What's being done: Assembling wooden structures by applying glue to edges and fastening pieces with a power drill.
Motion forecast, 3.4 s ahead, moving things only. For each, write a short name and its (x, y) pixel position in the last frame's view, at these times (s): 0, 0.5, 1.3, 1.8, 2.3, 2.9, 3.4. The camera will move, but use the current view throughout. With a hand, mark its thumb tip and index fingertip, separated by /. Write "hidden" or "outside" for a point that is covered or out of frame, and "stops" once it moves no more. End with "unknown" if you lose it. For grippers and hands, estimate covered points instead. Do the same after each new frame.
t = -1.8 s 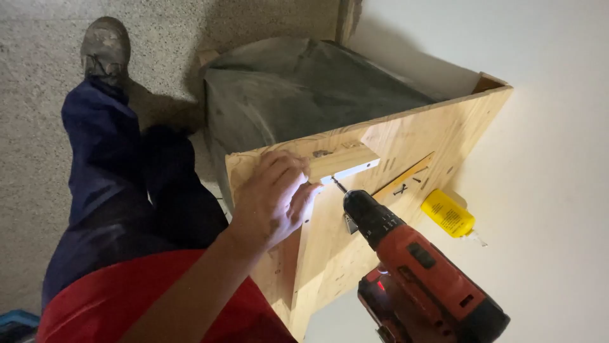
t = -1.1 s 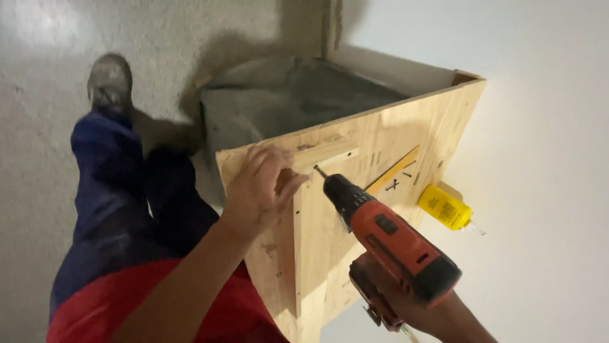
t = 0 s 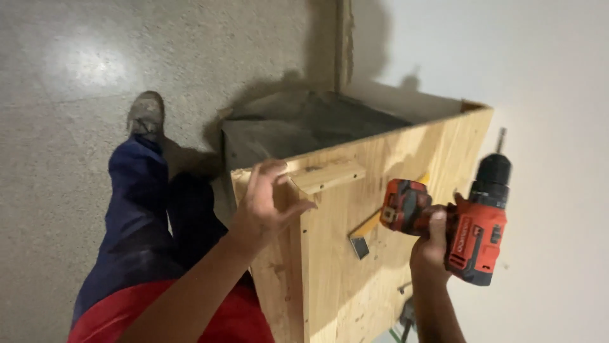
red and black cordless drill: (464, 225) (460, 212) stops
long wooden plank assembly with end block: (324, 272) (330, 267) (323, 276) (315, 284) (304, 288) (299, 290) (304, 300)
left hand: (313, 208)/(286, 169) (316, 214)/(295, 180) (313, 216)/(286, 173) (285, 186)/(283, 162) (291, 162)/(285, 162) (275, 163)/(278, 142) (283, 178)/(293, 147)
right hand: (447, 207)/(444, 204) (467, 192)/(448, 196) (348, 221)/(356, 214) (297, 201)/(309, 181) (289, 178)/(296, 177) (290, 183)/(311, 167) (289, 182)/(333, 172)

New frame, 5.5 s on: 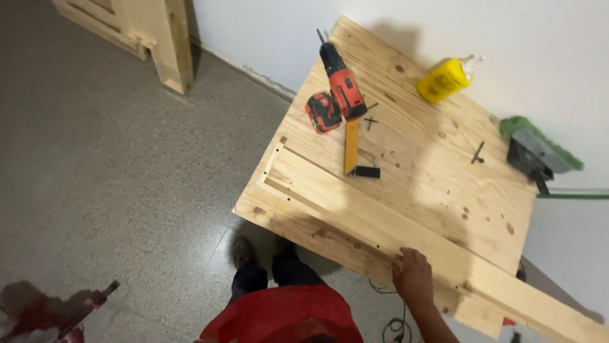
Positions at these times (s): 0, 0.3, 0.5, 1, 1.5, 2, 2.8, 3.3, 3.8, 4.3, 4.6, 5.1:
long wooden plank assembly with end block: (419, 250) (423, 253) (424, 251) (424, 251) (420, 247) (441, 254) (421, 244) stops
right hand: (394, 263)/(400, 251) (394, 287)/(406, 272) (398, 291)/(409, 273) (407, 274)/(409, 254) (397, 273)/(397, 258) (399, 268)/(403, 261) (401, 270)/(400, 258) (401, 268)/(400, 255) (400, 268)/(400, 256) (394, 269)/(398, 259) stops

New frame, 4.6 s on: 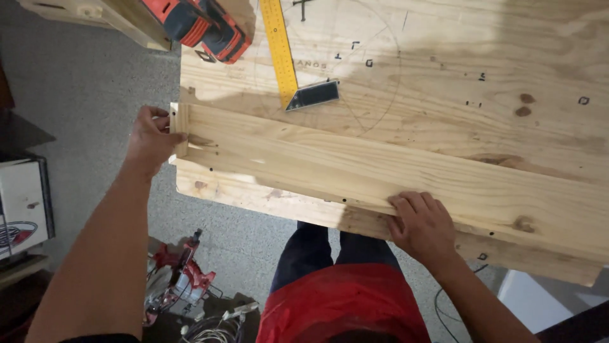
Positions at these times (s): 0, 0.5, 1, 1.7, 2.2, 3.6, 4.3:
long wooden plank assembly with end block: (404, 183) (402, 179) (397, 204) (374, 201) (396, 176) (180, 142) (180, 142)
yellow glue bottle: outside outside outside outside outside (219, 164) (37, 193)
left hand: (185, 139)/(164, 114) (172, 133)/(155, 124) (182, 191)/(169, 161) (145, 161)/(155, 157) (146, 142)/(142, 127) (113, 163)/(116, 171) (8, 213)/(68, 177)
right hand: (386, 216)/(392, 200) (389, 217)/(394, 200) (403, 223)/(409, 214) (393, 167)/(397, 175) (388, 131)/(390, 138) (205, 189)/(226, 142) (36, 194)/(79, 179)

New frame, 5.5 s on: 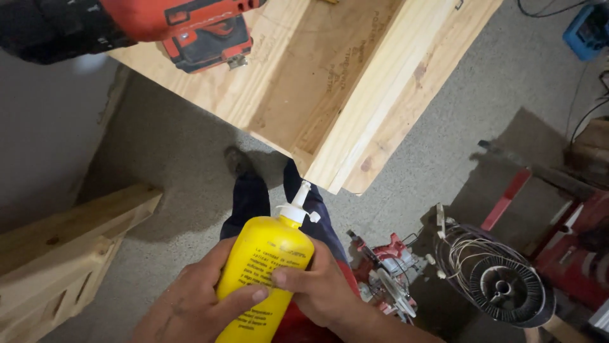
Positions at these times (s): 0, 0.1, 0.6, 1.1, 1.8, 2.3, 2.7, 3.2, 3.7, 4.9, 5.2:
yellow glue bottle: (262, 281) (263, 279) (260, 276) (261, 274) (261, 273) (268, 275) (276, 276) (283, 278) (279, 275) (310, 288) (400, 218)
left hand: (269, 285)/(255, 248) (268, 285)/(256, 248) (265, 290)/(253, 254) (263, 290)/(251, 250) (262, 291)/(251, 249) (266, 293)/(256, 252) (274, 294)/(261, 258) (281, 296)/(269, 258) (277, 296)/(265, 262) (311, 309)/(310, 257) (305, 287)/(289, 231)
right hand: (273, 269)/(260, 239) (274, 269)/(261, 236) (275, 274)/(260, 244) (276, 273)/(261, 241) (279, 274)/(261, 241) (286, 274)/(269, 243) (294, 276)/(275, 245) (300, 278)/(283, 248) (297, 274)/(277, 243) (318, 304)/(314, 265) (394, 235)/(417, 218)

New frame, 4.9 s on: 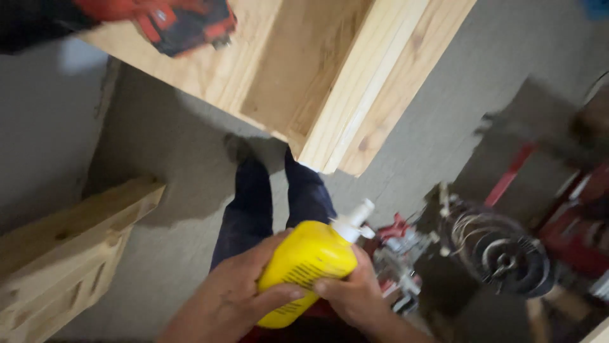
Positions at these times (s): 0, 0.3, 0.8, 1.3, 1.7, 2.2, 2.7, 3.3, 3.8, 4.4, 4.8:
long wooden plank assembly with end block: (373, 48) (373, 48) (373, 48) (373, 48) outside outside outside outside (468, 6) (460, 23) (466, 18)
yellow glue bottle: (304, 269) (395, 193) (403, 122) (401, 113) stops
left hand: (305, 289)/(305, 239) (300, 268)/(283, 215) (366, 212)/(267, 206) (376, 181)/(272, 204) (379, 177)/(279, 203) (377, 187)/(286, 221) (365, 175)/(271, 214) (376, 186)/(283, 222) (359, 191)/(285, 213) (355, 199)/(286, 214) (355, 199)/(288, 214)
right hand: (314, 284)/(310, 246) (388, 214)/(412, 197) (406, 148)/(401, 101) (393, 10)/outside (367, 16)/(359, 2) (365, 20)/(362, 11) (366, 21)/(361, 14) (367, 21)/(360, 15) (349, 134)/(321, 144) (353, 165)/(321, 157) (363, 168)/(340, 161)

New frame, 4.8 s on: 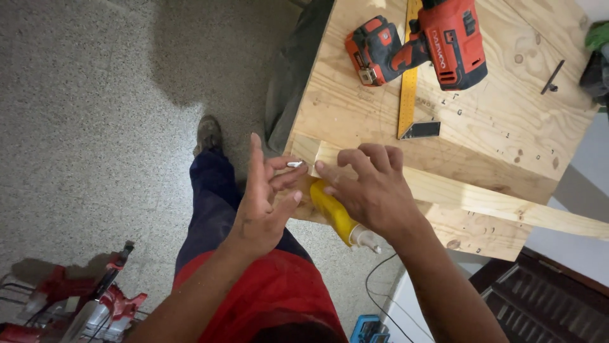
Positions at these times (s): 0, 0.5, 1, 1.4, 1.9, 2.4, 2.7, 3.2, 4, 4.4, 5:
left hand: (297, 195)/(250, 140) (298, 197)/(255, 138) (298, 197)/(256, 136) (300, 187)/(259, 129) (296, 193)/(256, 138) (290, 193)/(249, 141) (288, 184)/(241, 132) (298, 171)/(256, 117) (291, 179)/(256, 127) (286, 178)/(244, 125) (297, 179)/(259, 126)
right hand: (327, 191)/(319, 173) (330, 177)/(322, 159) (330, 193)/(330, 169) (337, 173)/(339, 136) (337, 175)/(341, 137) (339, 174)/(344, 138) (340, 172)/(344, 139) (340, 171)/(344, 140) (325, 182)/(322, 137) (324, 186)/(318, 150) (326, 203)/(316, 173)

